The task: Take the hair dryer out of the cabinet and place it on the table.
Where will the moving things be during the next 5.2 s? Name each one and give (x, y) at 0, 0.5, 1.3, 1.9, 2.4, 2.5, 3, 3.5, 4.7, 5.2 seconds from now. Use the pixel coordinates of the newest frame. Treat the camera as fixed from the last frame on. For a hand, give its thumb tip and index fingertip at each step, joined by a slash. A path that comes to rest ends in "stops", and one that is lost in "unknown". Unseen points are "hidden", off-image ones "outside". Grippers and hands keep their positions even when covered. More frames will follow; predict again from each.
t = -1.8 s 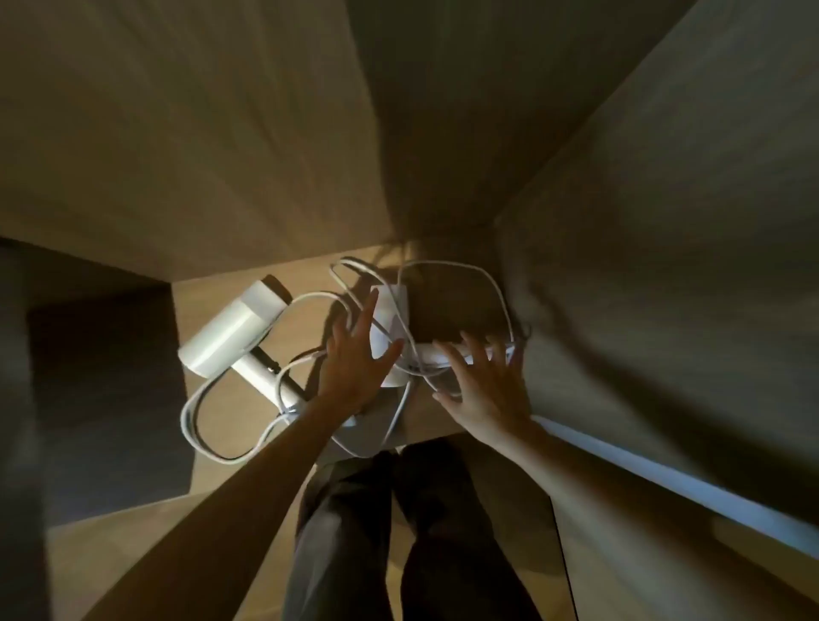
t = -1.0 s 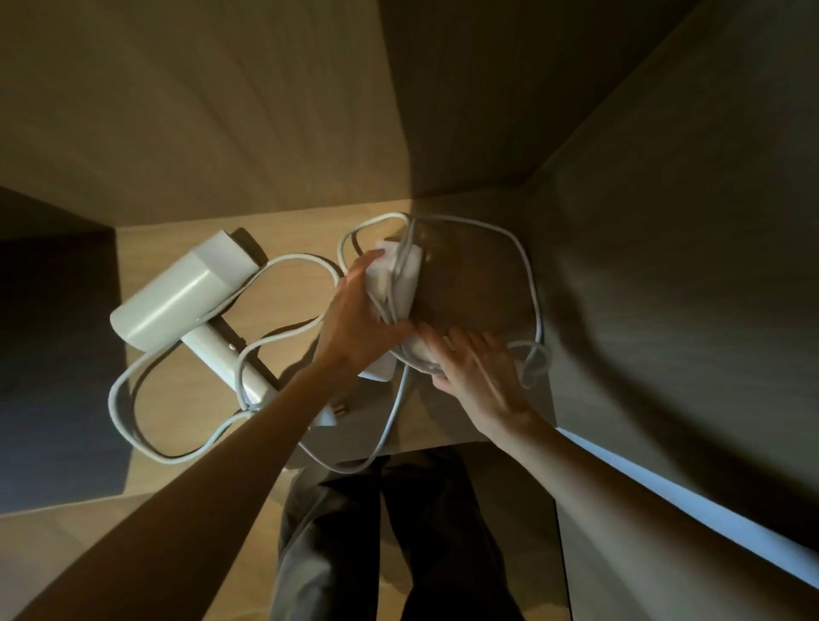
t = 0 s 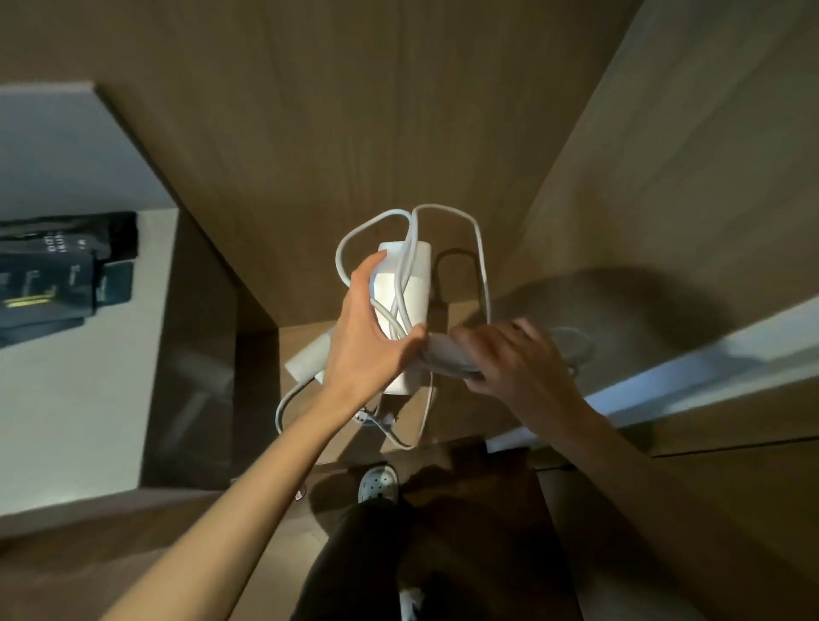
white hair dryer with cord: (407, 318) (301, 478) outside hidden outside outside outside outside outside outside
left hand: (429, 328)/(388, 255) (315, 607)/(178, 514) unknown
right hand: (465, 380)/(461, 328) (420, 585)/(376, 563) unknown

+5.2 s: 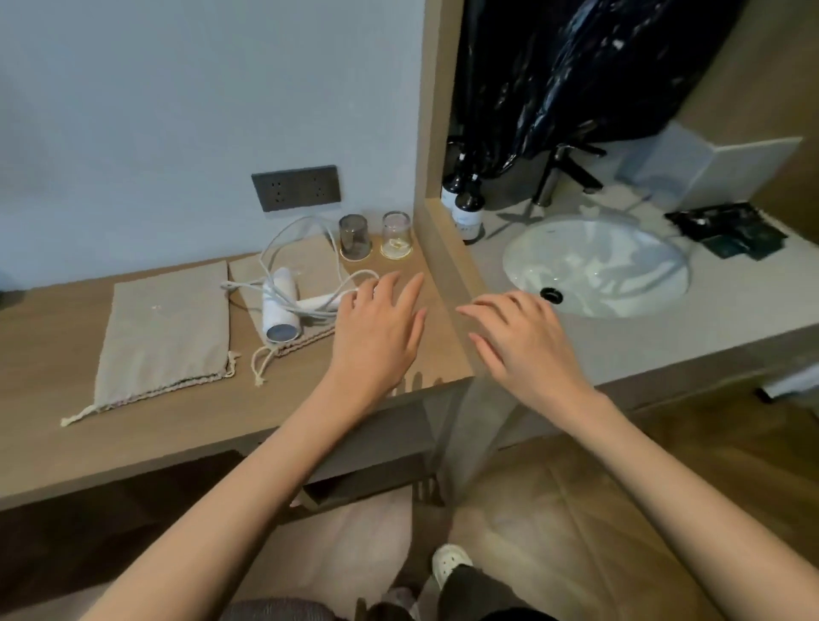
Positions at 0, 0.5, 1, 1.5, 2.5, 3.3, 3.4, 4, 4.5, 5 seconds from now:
white hair dryer with cord: outside outside outside outside outside outside outside outside (756, 287) (751, 289)
left hand: (420, 309)/(411, 283) (818, 389)/(802, 350) outside outside outside (805, 304)/(779, 290) (794, 314)/(767, 301) (737, 347)/(723, 341) (740, 341)/(733, 327) (732, 328)/(727, 328)
right hand: (476, 334)/(469, 308) outside outside outside outside outside outside/(805, 288) (755, 327)/(749, 311) (743, 322)/(739, 312) (744, 333)/(716, 312)

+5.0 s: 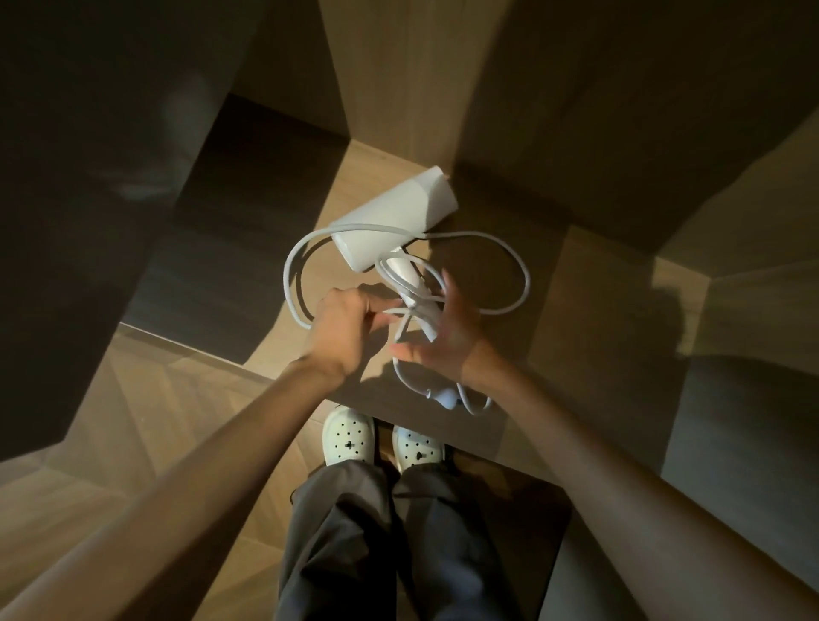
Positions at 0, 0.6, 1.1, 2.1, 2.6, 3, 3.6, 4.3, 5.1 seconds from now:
white hair dryer with cord: (394, 230) (394, 223) (404, 223) (403, 324) hidden hidden hidden hidden hidden
left hand: (392, 317)/(397, 311) (351, 268)/(355, 250) (399, 242)/(380, 185) (430, 473)/(321, 255) unknown
right hand: (385, 343)/(441, 269) (411, 335)/(445, 289) (422, 370)/(452, 307) (544, 596)/(571, 456) unknown

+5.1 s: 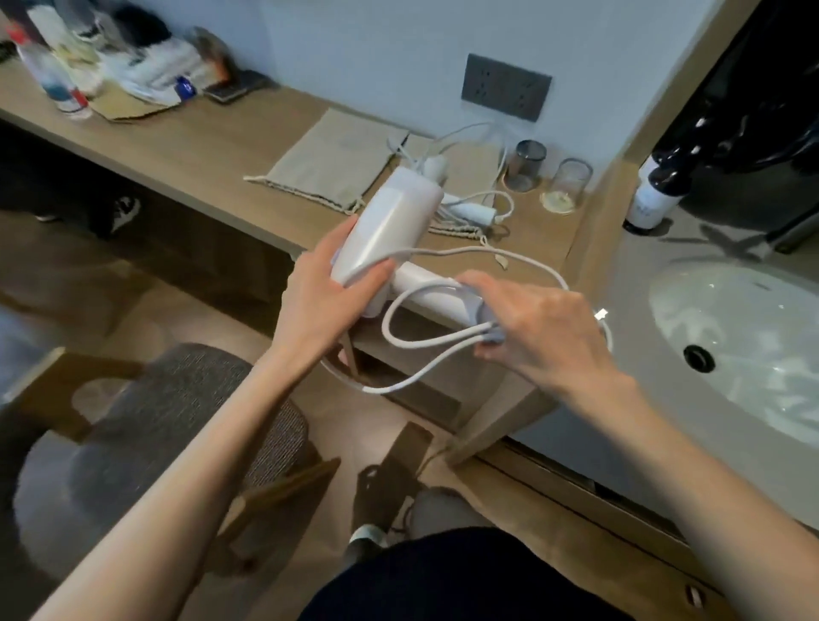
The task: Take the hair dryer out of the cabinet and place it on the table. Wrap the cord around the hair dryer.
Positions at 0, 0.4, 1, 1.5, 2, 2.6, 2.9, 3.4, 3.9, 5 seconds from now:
white hair dryer with cord: (390, 237) (379, 142) (349, 101) (309, 95) (330, 119) (322, 125) (319, 138) (327, 150) (328, 148) (313, 107)
left hand: (390, 262)/(364, 211) (380, 154)/(365, 125) (339, 108)/(335, 97) (305, 105)/(304, 92) (306, 122)/(317, 113) (311, 131)/(320, 115) (308, 146)/(319, 132) (320, 144)/(332, 144) (342, 169)/(360, 132) (319, 134)/(325, 99)
right hand: (479, 348)/(467, 278) (447, 237)/(439, 176) (375, 158)/(378, 121) (323, 144)/(331, 113) (339, 177)/(348, 149) (341, 164)/(349, 140) (348, 184)/(349, 158) (360, 197)/(360, 178) (324, 183)/(345, 164) (349, 162)/(356, 136)

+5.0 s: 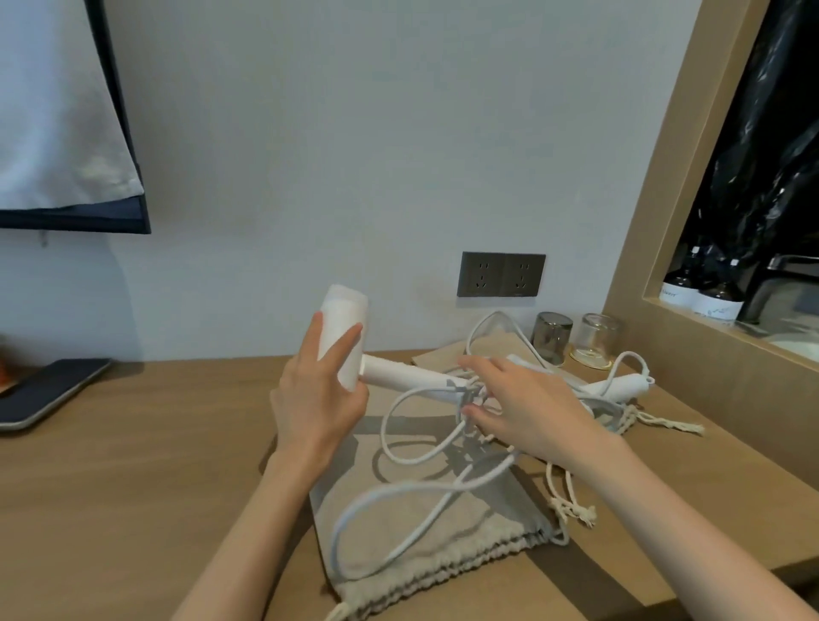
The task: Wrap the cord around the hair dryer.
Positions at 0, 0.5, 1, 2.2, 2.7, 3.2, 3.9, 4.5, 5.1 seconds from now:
white hair dryer with cord: (346, 343) (311, 305) (299, 304) (363, 340) (338, 334) (335, 329) (304, 339) (314, 363) (322, 381)
left hand: (356, 382)/(360, 325) (334, 359)/(326, 292) (321, 359)/(314, 295) (397, 356)/(345, 294) (366, 329)/(305, 260) (352, 321)/(294, 279) (305, 312)/(237, 296) (312, 336)/(257, 328) (341, 370)/(287, 343)
right hand: (461, 398)/(449, 355) (424, 364)/(443, 375) (426, 347)/(411, 343) (396, 387)/(396, 373) (396, 364)/(386, 324) (386, 332)/(382, 303) (366, 399)/(362, 377) (408, 427)/(398, 425) (384, 417)/(380, 412)

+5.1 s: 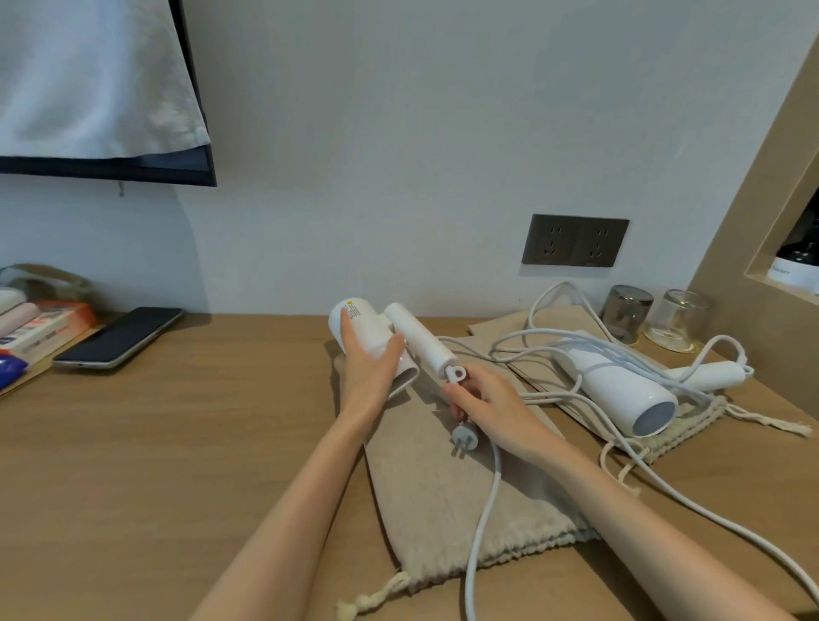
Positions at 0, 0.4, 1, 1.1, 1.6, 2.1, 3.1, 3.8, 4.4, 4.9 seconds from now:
white hair dryer with cord: (380, 343) (388, 338) (367, 339) (376, 344) (381, 358) (395, 360) (377, 338) (393, 344) (412, 337) (385, 331)
left hand: (399, 333)/(346, 303) (435, 382)/(470, 344) (402, 372)/(430, 346) (424, 388)/(457, 355) (518, 380)/(521, 407) (510, 376)/(525, 398) (396, 333)/(375, 309) (378, 329)/(326, 297) (383, 316)/(350, 285) (354, 294)/(328, 293)
right hand: (443, 385)/(438, 380) (446, 403)/(442, 386) (600, 404)/(610, 419) (585, 409)/(601, 433) (701, 383)/(704, 425) outside (420, 381)/(436, 370) (448, 347)/(448, 328) (483, 314)/(493, 288) (484, 350)/(465, 322)

